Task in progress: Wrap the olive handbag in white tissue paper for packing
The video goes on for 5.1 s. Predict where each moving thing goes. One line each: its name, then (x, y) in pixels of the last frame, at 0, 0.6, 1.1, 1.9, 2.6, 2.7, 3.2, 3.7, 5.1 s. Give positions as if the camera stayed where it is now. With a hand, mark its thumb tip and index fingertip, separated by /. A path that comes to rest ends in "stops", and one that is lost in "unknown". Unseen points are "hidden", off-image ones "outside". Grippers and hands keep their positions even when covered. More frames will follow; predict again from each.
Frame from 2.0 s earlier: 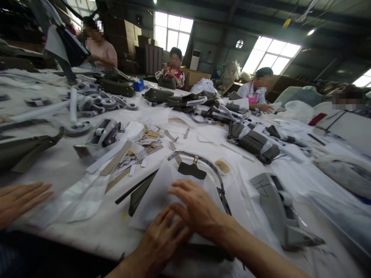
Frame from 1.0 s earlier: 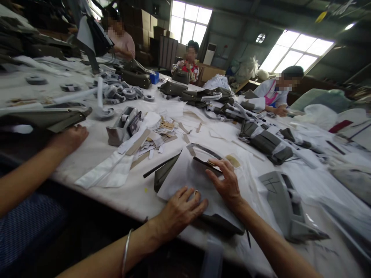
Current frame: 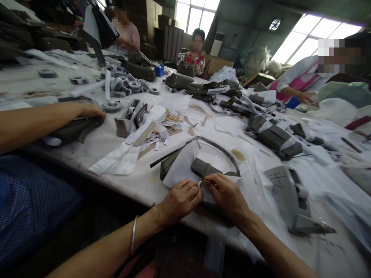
right hand: (209, 183)/(204, 184) (206, 186)/(200, 189) (204, 182)/(202, 187) (219, 182)/(219, 177) (224, 174)/(222, 175) (223, 173)/(222, 174) (230, 167)/(228, 167) (226, 176)/(219, 172) (226, 173)/(222, 168)

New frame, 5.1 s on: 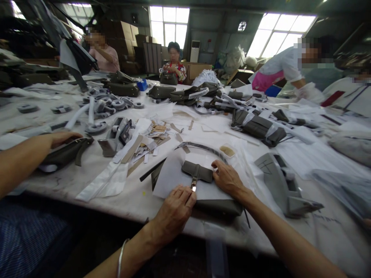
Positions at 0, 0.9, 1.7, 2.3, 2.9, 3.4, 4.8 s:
olive handbag with gold clasp: (197, 187) (197, 188) (197, 186) (196, 187) (195, 189) (195, 190) (186, 182)
left hand: (191, 203)/(198, 196) (208, 214)/(207, 206) (195, 186)/(199, 184) (186, 183)/(190, 177) (185, 186)/(191, 180) (183, 187)/(191, 184) (159, 182)/(161, 171)
right hand: (217, 172)/(213, 168) (213, 178)/(208, 176) (210, 190)/(205, 186) (198, 182)/(195, 182) (195, 184)/(191, 183) (197, 184)/(192, 187) (202, 204)/(192, 183)

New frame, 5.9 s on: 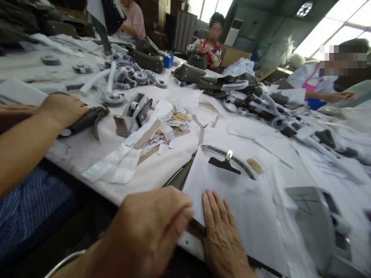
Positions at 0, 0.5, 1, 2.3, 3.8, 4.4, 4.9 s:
olive handbag with gold clasp: (223, 207) (223, 207) (223, 207) (224, 218) (219, 206) stops
white tissue paper sheet: (232, 202) (224, 197) (224, 195) (214, 213) (217, 203) stops
left hand: (187, 207)/(192, 207) (204, 206)/(210, 189) (204, 211)/(213, 196) (230, 199)/(233, 194) (221, 188)/(216, 183) (220, 185)/(213, 182) (221, 185)/(214, 183)
right hand: (211, 225)/(202, 198) (228, 219)/(225, 208) (217, 222)/(215, 210) (229, 177)/(226, 156) (227, 177)/(224, 183) (229, 171)/(230, 170) (229, 174)/(233, 165)

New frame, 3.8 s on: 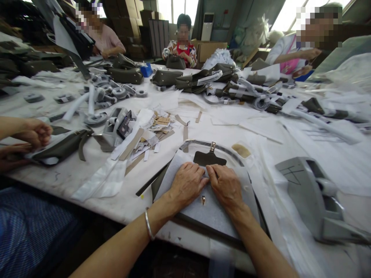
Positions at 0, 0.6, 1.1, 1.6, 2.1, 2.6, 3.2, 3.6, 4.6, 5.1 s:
olive handbag with gold clasp: (206, 197) (205, 196) (205, 196) (204, 197) (205, 200) (204, 201) (203, 204) (206, 205) stops
white tissue paper sheet: (206, 195) (205, 194) (205, 193) (204, 196) (203, 211) stops
left hand: (207, 179)/(203, 175) (206, 176)/(200, 175) (207, 176)/(200, 176) (194, 170)/(197, 171) (197, 175)/(199, 178) (201, 179)/(205, 180) (202, 181)/(205, 182) (201, 179)/(205, 181) stops
right hand: (210, 167)/(209, 173) (212, 161)/(215, 159) (211, 164)/(216, 154) (222, 166)/(215, 172) (207, 176)/(217, 191) (200, 188)/(207, 193) (201, 207)/(202, 204) (201, 208)/(201, 203) (202, 210)/(198, 204) (202, 204)/(203, 206)

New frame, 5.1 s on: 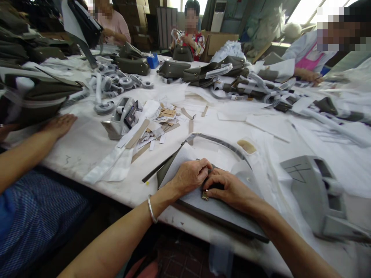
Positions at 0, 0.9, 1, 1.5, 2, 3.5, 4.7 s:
olive handbag with gold clasp: (210, 193) (209, 194) (208, 193) (207, 187) (209, 187) (201, 177) (203, 170)
white tissue paper sheet: (209, 202) (209, 202) (209, 202) (209, 186) (207, 184) (202, 171) (205, 165)
left hand: (205, 170)/(210, 171) (207, 171)/(211, 171) (210, 177)/(213, 176) (199, 209)/(215, 194) (229, 221)/(237, 205) (226, 202)/(229, 197) (188, 178)/(197, 170)
right hand: (205, 193)/(206, 195) (220, 190)/(220, 194) (227, 205)/(224, 198) (233, 203)/(227, 201) (242, 217)/(237, 206) (236, 209)/(230, 197) (238, 196)/(230, 184)

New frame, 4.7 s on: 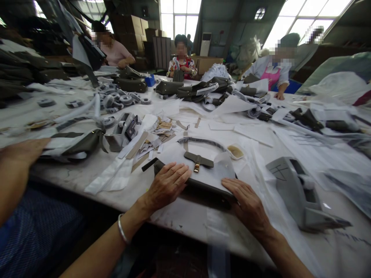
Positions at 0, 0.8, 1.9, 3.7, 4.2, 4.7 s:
olive handbag with gold clasp: (197, 174) (212, 175) (207, 173) hidden (198, 175) (203, 175)
white tissue paper sheet: (198, 168) (212, 168) (207, 172) hidden (205, 163) (205, 163)
long white wrapped strip: hidden hidden hidden hidden outside (168, 222)
left hand: (185, 181)/(192, 173) (204, 192)/(207, 185) (195, 184)/(200, 175) (113, 258)/(110, 256) (45, 276)/outside (59, 260)/(64, 257)
right hand: (229, 195)/(222, 184) (214, 187)/(201, 190) (231, 193)/(225, 174) unknown

